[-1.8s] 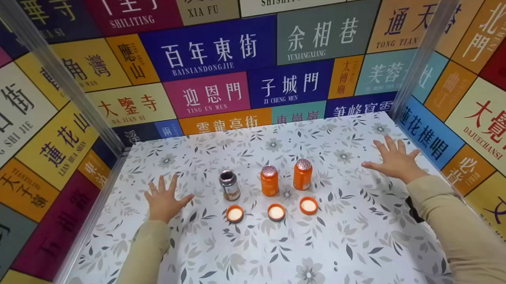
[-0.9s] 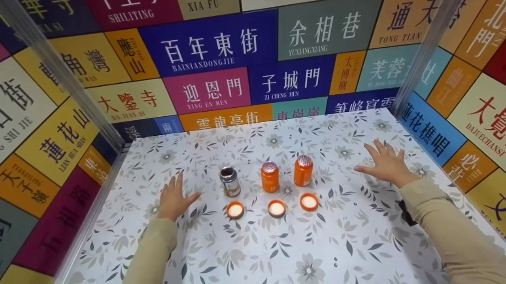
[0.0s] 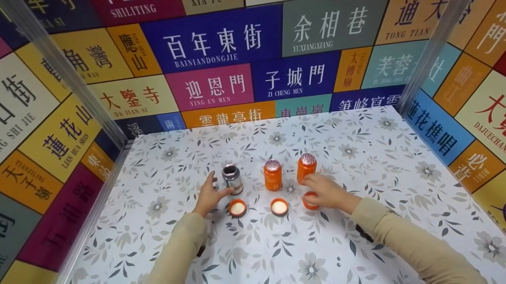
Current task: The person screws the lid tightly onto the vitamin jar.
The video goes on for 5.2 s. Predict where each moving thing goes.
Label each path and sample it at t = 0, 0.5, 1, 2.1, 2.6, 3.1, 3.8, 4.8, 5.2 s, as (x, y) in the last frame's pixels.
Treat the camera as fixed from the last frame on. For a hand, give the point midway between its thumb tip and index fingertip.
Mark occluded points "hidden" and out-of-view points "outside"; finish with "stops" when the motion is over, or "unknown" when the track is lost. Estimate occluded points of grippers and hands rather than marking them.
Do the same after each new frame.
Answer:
gray lid with orange and white inside: (279, 207) (279, 207) (278, 207) (274, 200) (261, 185) (251, 173) (248, 172) (246, 171) (242, 169)
left hand: (228, 176) (234, 174) (237, 174) (238, 177) (240, 178) (242, 179) stops
right hand: (306, 187) (284, 198) (280, 201) (276, 197) (263, 182) (255, 170) (252, 167) (245, 164) (241, 167)

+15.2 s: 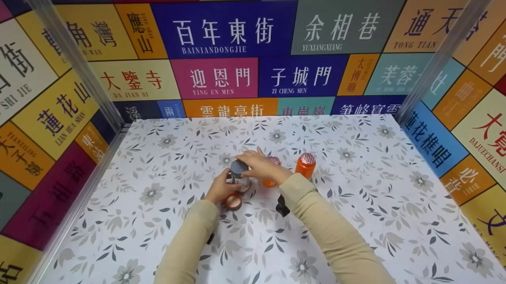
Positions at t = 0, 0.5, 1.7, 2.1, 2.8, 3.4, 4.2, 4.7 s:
left hand: (245, 175) (245, 175) (245, 175) (245, 175) (245, 175) (241, 177) (240, 200) (239, 200)
right hand: (243, 163) (243, 164) (243, 164) (243, 165) (243, 165) (268, 153) (278, 166) (278, 168)

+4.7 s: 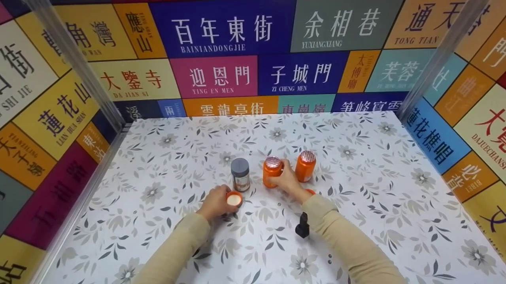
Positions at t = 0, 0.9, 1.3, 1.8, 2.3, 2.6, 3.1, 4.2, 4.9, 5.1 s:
gray lid with orange and white inside: (234, 200) (235, 200) (243, 194) (262, 176) (265, 171) (266, 170) (275, 169) stops
orange vitamin bottle with foil seal: (272, 173) (276, 183) (276, 182) (277, 183) (276, 183) (276, 182) (275, 184) stops
left hand: (240, 198) (242, 198) (250, 192) (267, 173) (265, 168) (271, 165) (281, 166) stops
right hand: (278, 166) (283, 176) stops

